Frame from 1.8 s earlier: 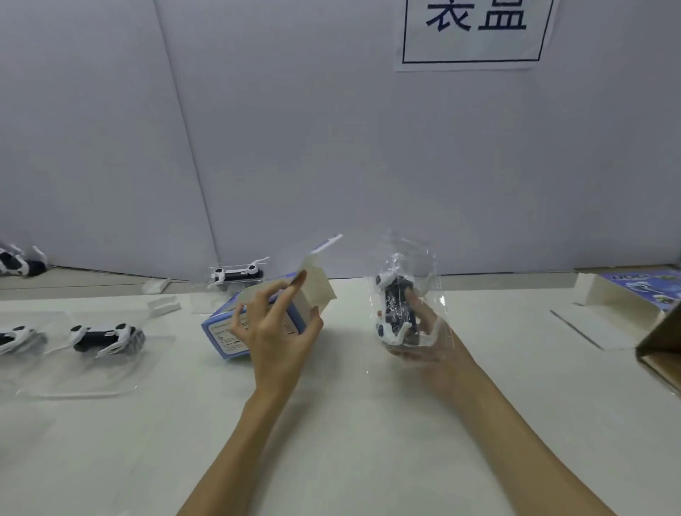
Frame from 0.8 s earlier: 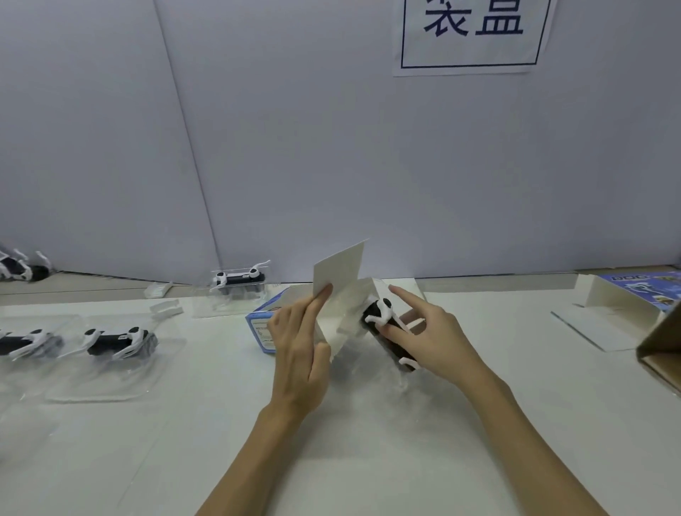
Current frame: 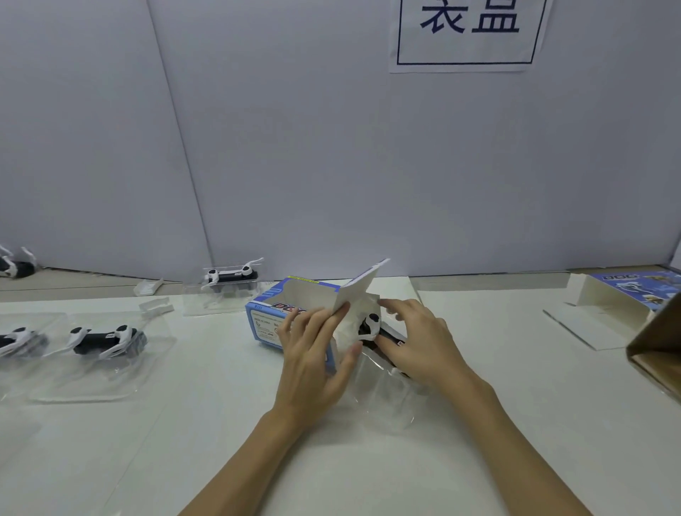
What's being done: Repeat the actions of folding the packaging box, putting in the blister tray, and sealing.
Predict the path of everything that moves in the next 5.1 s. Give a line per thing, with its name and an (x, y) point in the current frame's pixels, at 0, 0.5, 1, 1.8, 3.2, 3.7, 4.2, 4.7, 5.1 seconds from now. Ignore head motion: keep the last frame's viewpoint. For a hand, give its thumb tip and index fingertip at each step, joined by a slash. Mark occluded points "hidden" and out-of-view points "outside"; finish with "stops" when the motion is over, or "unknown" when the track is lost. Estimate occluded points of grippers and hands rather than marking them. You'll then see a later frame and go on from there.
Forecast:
blue DOG toy box: (301, 315) (321, 322) (327, 321) (349, 322) (353, 358) (352, 355) (352, 329) (323, 324) (322, 323)
clear blister tray with robot dog: (383, 354) (384, 358) (365, 333) (358, 321) (352, 304) hidden hidden hidden hidden
left hand: (353, 337)/(345, 307) (403, 400)/(368, 318) (370, 361)/(368, 316) (370, 355)/(344, 289) (327, 297)/(322, 304) (323, 301)/(319, 287) (341, 313)/(310, 272) (366, 362)/(352, 287) (365, 361)/(358, 304)
right hand: (374, 329)/(376, 300) (434, 305)/(435, 288) (413, 310)/(397, 304) (394, 294)/(389, 306) (385, 294)/(406, 250) (382, 295)/(379, 286) (382, 289)/(396, 285) (375, 293)/(379, 293) (370, 305)/(365, 266)

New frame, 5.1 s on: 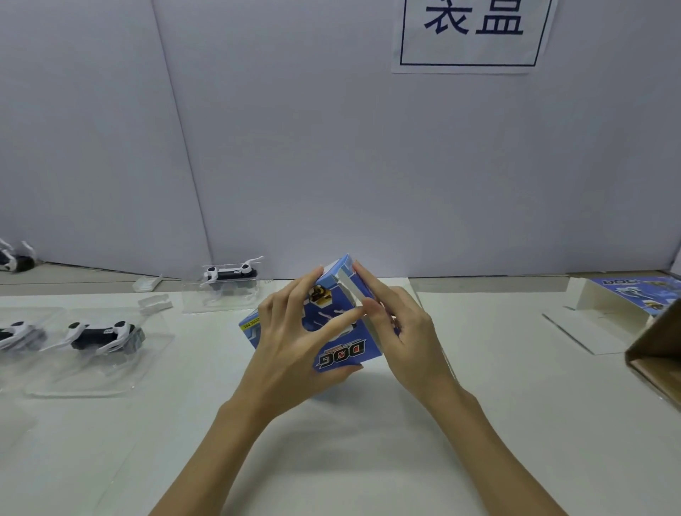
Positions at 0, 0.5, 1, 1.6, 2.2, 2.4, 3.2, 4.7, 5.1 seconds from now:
blue DOG toy box: (319, 322) (318, 322) (319, 323) (318, 322) (315, 322) (316, 322) (317, 322) (314, 321) (333, 306)
left hand: (362, 361)/(356, 303) (363, 361)/(354, 310) (365, 357)/(354, 307) (366, 341)/(333, 281) (359, 342)/(333, 283) (363, 342)/(336, 287) (364, 346)/(335, 294) (348, 334)/(313, 265) (345, 356)/(314, 277)
right hand: (369, 305)/(364, 266) (363, 308)/(357, 271) (363, 312)/(356, 272) (368, 301)/(360, 266) (359, 306)/(350, 270) (362, 303)/(355, 273) (358, 309)/(353, 274) (347, 314)/(344, 278) (364, 305)/(374, 271)

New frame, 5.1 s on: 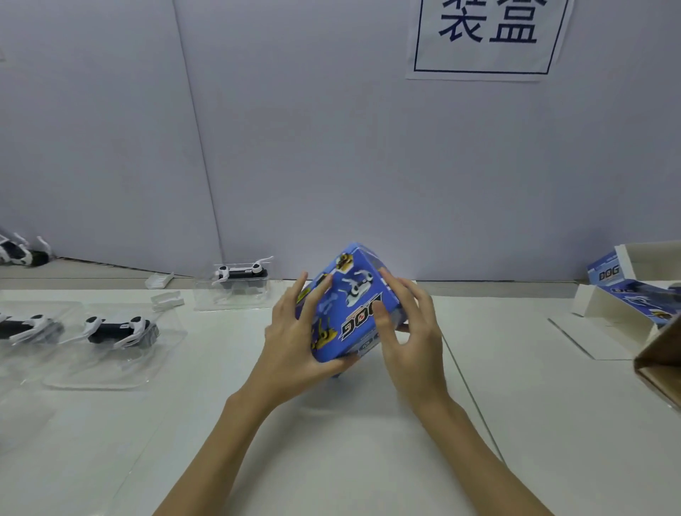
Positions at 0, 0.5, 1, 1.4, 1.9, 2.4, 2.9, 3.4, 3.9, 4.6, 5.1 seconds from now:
blue DOG toy box: (347, 306) (337, 312) (366, 320) (350, 325) (438, 267) outside hidden hidden hidden hidden hidden
clear blister tray with robot dog: hidden hidden (366, 314) (352, 319) (442, 257) hidden hidden hidden hidden hidden hidden
blue DOG toy box: (629, 311) (629, 311) (629, 311) (629, 311) (629, 311) (629, 311) (628, 312) (453, 285) (394, 302) (371, 323) (377, 332)
left hand: (357, 356)/(328, 278) (300, 300)/(286, 304) (347, 319)/(330, 293) (328, 318)/(325, 304) (291, 301)/(310, 303) (288, 306)/(306, 316) (283, 307)/(302, 319) (307, 321)/(316, 316) (354, 330)/(320, 277) (353, 326)/(309, 265) (374, 342)/(352, 288)
right hand: (377, 305)/(387, 273) (363, 330)/(388, 266) (403, 296)/(413, 295) (404, 294)/(399, 301) (495, 266)/(477, 296) (518, 318)/(514, 309) (542, 335)/(546, 335) (425, 312)/(398, 268) (446, 249)/(450, 228) (389, 287)/(415, 248) (397, 284)/(407, 265)

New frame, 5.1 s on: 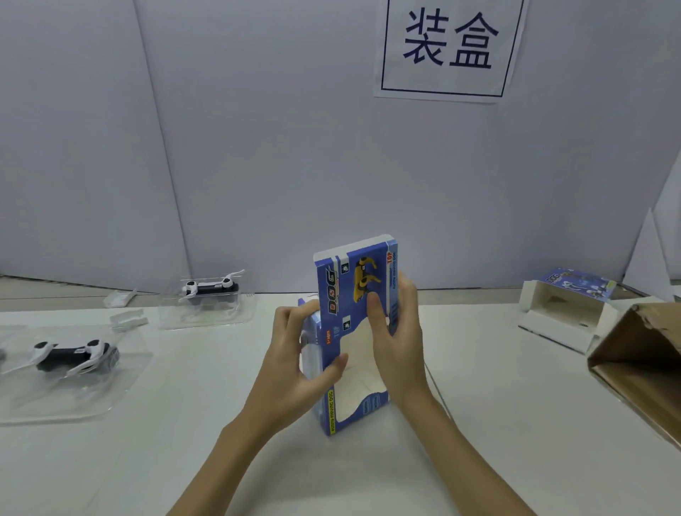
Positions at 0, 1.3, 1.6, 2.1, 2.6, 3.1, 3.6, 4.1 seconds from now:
blue DOG toy box: (351, 346) (337, 363) (338, 365) (339, 363) (341, 361) (334, 358) (330, 334) (331, 349)
left hand: (348, 355)/(325, 302) (336, 345)/(306, 303) (315, 318)/(307, 308) (325, 319)/(302, 281) (319, 316)/(308, 297) (320, 322)/(296, 298) (331, 333)/(314, 299) (325, 331)/(296, 290)
right hand: (369, 296)/(379, 277) (388, 297)/(370, 296) (378, 297)/(384, 281) (393, 306)/(385, 287) (378, 304)/(378, 294) (363, 303)/(353, 289) (393, 289)/(368, 275) (336, 320)/(349, 292)

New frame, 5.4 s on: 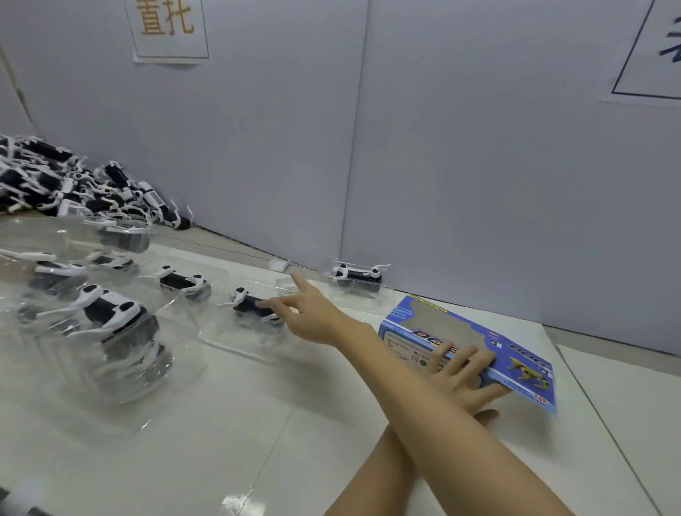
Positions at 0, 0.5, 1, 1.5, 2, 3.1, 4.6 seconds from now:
blue DOG toy box: hidden hidden (438, 343) (437, 327) (440, 328) (470, 348) (533, 355)
clear blister tray with robot dog: (251, 315) (297, 345) (450, 271) (574, 336) (531, 385) (514, 404) (517, 340)
right hand: (272, 301)/(259, 306) (310, 346)/(325, 307) (483, 283)/(497, 259) (582, 360)/(578, 345) (556, 392)/(539, 349) (537, 391)/(529, 352) (596, 344)/(582, 344)

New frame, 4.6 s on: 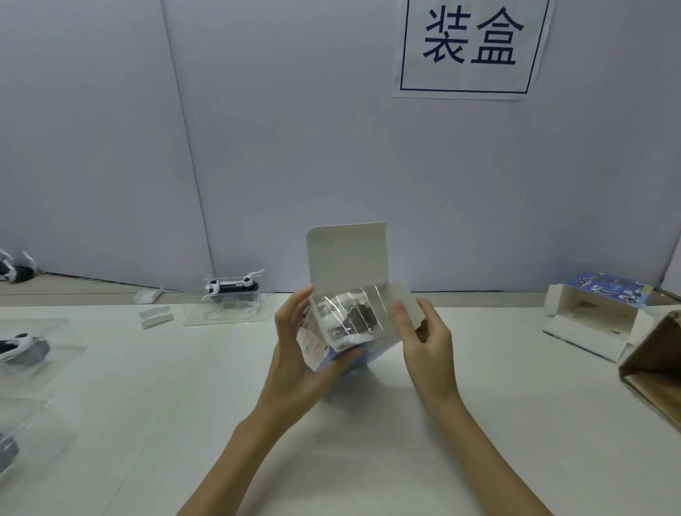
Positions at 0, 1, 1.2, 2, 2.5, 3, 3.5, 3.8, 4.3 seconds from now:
blue DOG toy box: (349, 327) (354, 356) (354, 357) (354, 353) (310, 334) (306, 347) (301, 342) stops
left hand: (358, 350)/(309, 286) (340, 318)/(337, 309) (336, 314)/(335, 303) (327, 313)/(323, 301) (370, 355)/(321, 286) (369, 388)/(339, 301) (361, 378)/(349, 310) (362, 378)/(347, 313) (361, 378)/(342, 313)
right hand: (397, 304)/(391, 306) (385, 301)/(373, 299) (386, 297)/(404, 260) (378, 309)/(380, 293) (361, 327)/(369, 324) (355, 330)/(366, 311) (365, 323)/(364, 288) (354, 332)/(357, 291) (357, 329)/(355, 293)

